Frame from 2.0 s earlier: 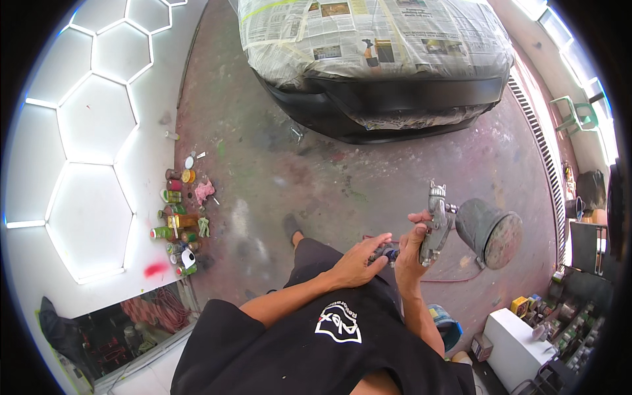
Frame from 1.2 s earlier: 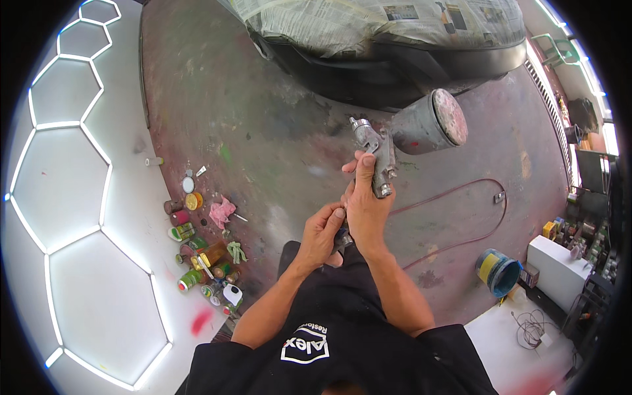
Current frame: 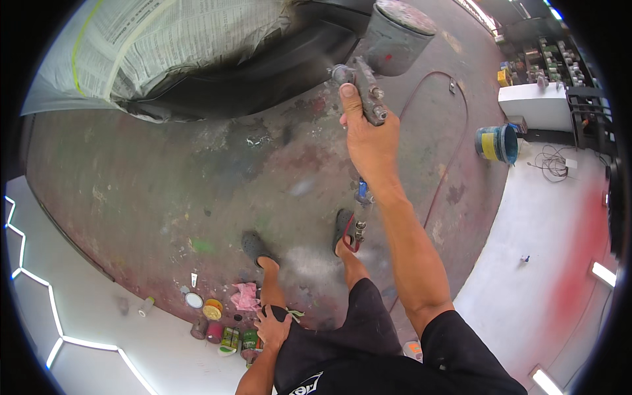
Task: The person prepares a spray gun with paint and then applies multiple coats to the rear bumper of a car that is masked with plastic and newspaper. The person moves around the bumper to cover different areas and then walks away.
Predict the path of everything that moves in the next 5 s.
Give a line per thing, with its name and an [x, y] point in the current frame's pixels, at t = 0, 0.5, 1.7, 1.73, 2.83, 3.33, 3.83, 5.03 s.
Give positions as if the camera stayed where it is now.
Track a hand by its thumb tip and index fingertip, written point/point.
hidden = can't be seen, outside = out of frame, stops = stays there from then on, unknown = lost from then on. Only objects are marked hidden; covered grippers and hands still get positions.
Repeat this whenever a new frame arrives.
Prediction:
metal spray gun with paint cup: [365, 81] [404, 81] [387, 137] [375, 142] [406, 121] [428, 94] [376, 125] [330, 147]
red air hose: [413, 97] [362, 214] [333, 220] [330, 220] [341, 215] [356, 224] [337, 217] [320, 223]
left hand: [290, 318]/[266, 306] [289, 317]/[268, 308] [283, 308]/[265, 300] [282, 305]/[265, 297] [235, 250]/[229, 251] [236, 238]/[229, 240] [236, 250]/[229, 250] [234, 253]/[229, 254]
right hand: [344, 84]/[340, 100] [387, 81]/[380, 97] [371, 143]/[367, 148] [361, 149]/[359, 153] [405, 123]/[385, 120] [430, 89]/[415, 89] [367, 124]/[358, 126] [321, 151]/[314, 155]

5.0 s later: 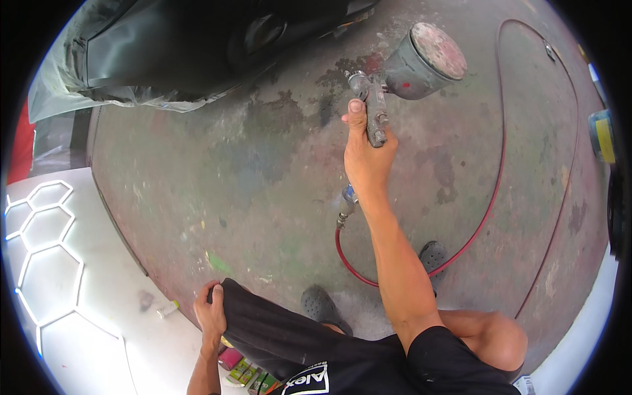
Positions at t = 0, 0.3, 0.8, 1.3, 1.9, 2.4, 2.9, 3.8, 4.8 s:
metal spray gun with paint cup: [375, 97] [311, 134] [306, 116] [386, 99] [388, 73] [415, 54] [491, 21] [274, 154] [191, 187]
red air hose: [352, 271] [331, 282] [317, 269] [351, 266] [392, 260] [403, 258] [430, 243] [355, 318] [327, 302]
left hand: [217, 286]/[218, 284] [215, 287]/[217, 284] [214, 314]/[216, 308] [212, 300]/[215, 296] [220, 278]/[219, 277] [225, 274]/[223, 272] [228, 276]/[223, 275] [281, 164]/[283, 160] [192, 190]/[215, 188]
right hand: [350, 102]/[346, 119] [298, 141]/[293, 155] [292, 121]/[287, 135] [373, 98]/[362, 114] [379, 79]/[361, 102] [405, 55]/[387, 84] [479, 11]/[458, 30] [272, 258]/[301, 225] [332, 280]/[357, 273]

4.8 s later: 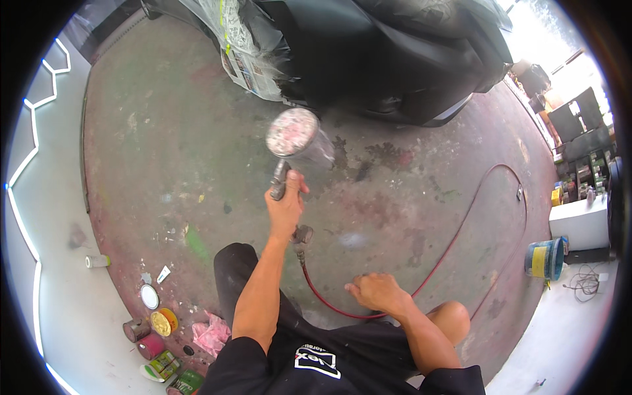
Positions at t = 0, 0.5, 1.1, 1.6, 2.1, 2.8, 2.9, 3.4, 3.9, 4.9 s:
metal spray gun with paint cup: [284, 166] [292, 158] [251, 146] [302, 132] [240, 140] [209, 133] [226, 134] [191, 122] [225, 115] [164, 76]
red air hose: [331, 307] [330, 299] [329, 293] [323, 277] [316, 287] [320, 289] [322, 290] [319, 277] [318, 274] [312, 268]
left hand: [291, 170]/[302, 181] [304, 160]/[312, 171] [262, 150]/[271, 159] [319, 131]/[326, 147] [251, 142]/[265, 154] [222, 134]/[238, 145] [237, 134]/[257, 147] [203, 120]/[221, 132] [239, 103]/[267, 125] [173, 70]/[197, 86]

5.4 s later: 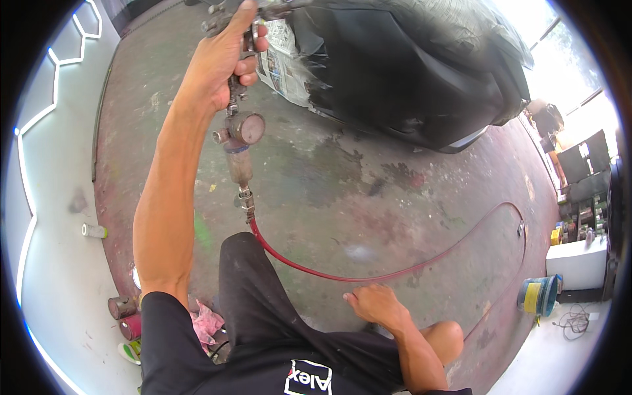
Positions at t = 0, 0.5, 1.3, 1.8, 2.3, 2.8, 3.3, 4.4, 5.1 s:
metal spray gun with paint cup: [227, 14] [204, 39] [282, 167] [352, 227] [368, 243] [468, 275] [585, 301] [499, 171] [523, 131]
red air hose: [316, 274] [320, 272] [324, 330] [344, 332] [376, 330] [497, 283] [590, 259] [437, 354] [523, 222]
left hand: [248, 3]/[263, 33] [188, 18]/[210, 30] [287, 171]/[293, 185] [353, 247]/[341, 231] [365, 263]/[350, 246] [457, 306]/[468, 278] [565, 347]/[571, 280] [443, 384]/outside [533, 230]/[529, 238]
right hand: [346, 298]/[359, 303] [348, 300]/[360, 303] [354, 308]/[364, 307] [364, 330]/[377, 328] [384, 346]/[392, 333] [425, 334]/[441, 308] [586, 291]/[584, 281] [503, 169]/[493, 188] [523, 128]/[520, 140]

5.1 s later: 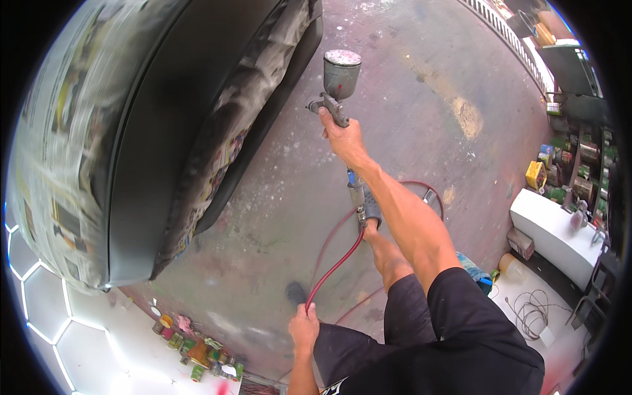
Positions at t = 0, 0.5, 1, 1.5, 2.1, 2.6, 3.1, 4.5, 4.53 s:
metal spray gun with paint cup: [333, 105] [400, 37] [392, 60] [341, 145] [268, 245] [259, 249] [249, 262] [449, 39] [448, 37]
red air hose: [328, 274] [343, 201] [344, 210] [307, 274] [285, 320] [274, 321] [288, 316] [405, 206] [412, 207]
left hand: [312, 305]/[308, 309] [346, 249]/[334, 240] [354, 261]/[336, 246] [315, 323]/[296, 308] [298, 349]/[283, 341] [293, 350]/[279, 343] [296, 342]/[283, 334] [391, 253]/[382, 241] [395, 251]/[386, 238]
right hand: [320, 110]/[326, 132] [387, 33]/[379, 57] [385, 57]/[372, 69] [336, 146]/[328, 159] [265, 252]/[264, 257] [255, 256]/[252, 256] [251, 269]/[250, 267] [447, 42]/[437, 53] [450, 42]/[440, 54]

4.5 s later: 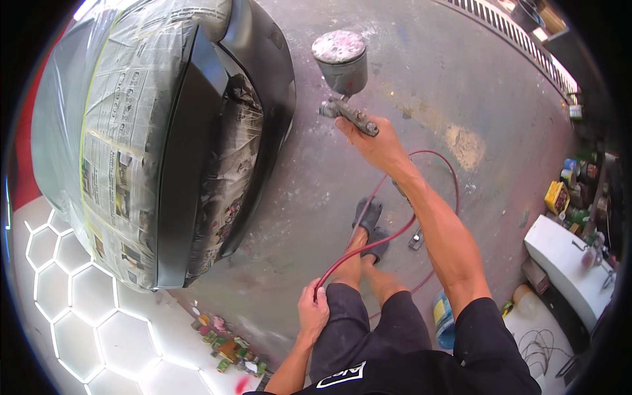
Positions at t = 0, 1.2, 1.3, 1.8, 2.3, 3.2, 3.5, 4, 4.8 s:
metal spray gun with paint cup: [346, 111] outside outside [353, 0] [350, 31] [349, 62] [344, 29] [346, 31] [324, 14]
red air hose: [348, 256] [385, 130] [399, 134] [434, 134] [436, 117] [434, 150] [395, 130] [388, 118] [382, 66]
left hand: [324, 289]/[321, 278] [388, 201]/[387, 208] [412, 197]/[412, 206] [488, 162]/[489, 168] [487, 140]/[488, 146] [483, 149]/[483, 154] [432, 136]/[433, 147] [410, 136]/[411, 150] [376, 69]/[379, 83]
right hand: [338, 122]/[344, 129] outside outside/[329, 2] [353, 11]/[357, 16] [357, 39]/[359, 39] [354, 72]/[356, 75] [346, 39]/[349, 47] [345, 35]/[345, 46] [324, 14]/[329, 26]

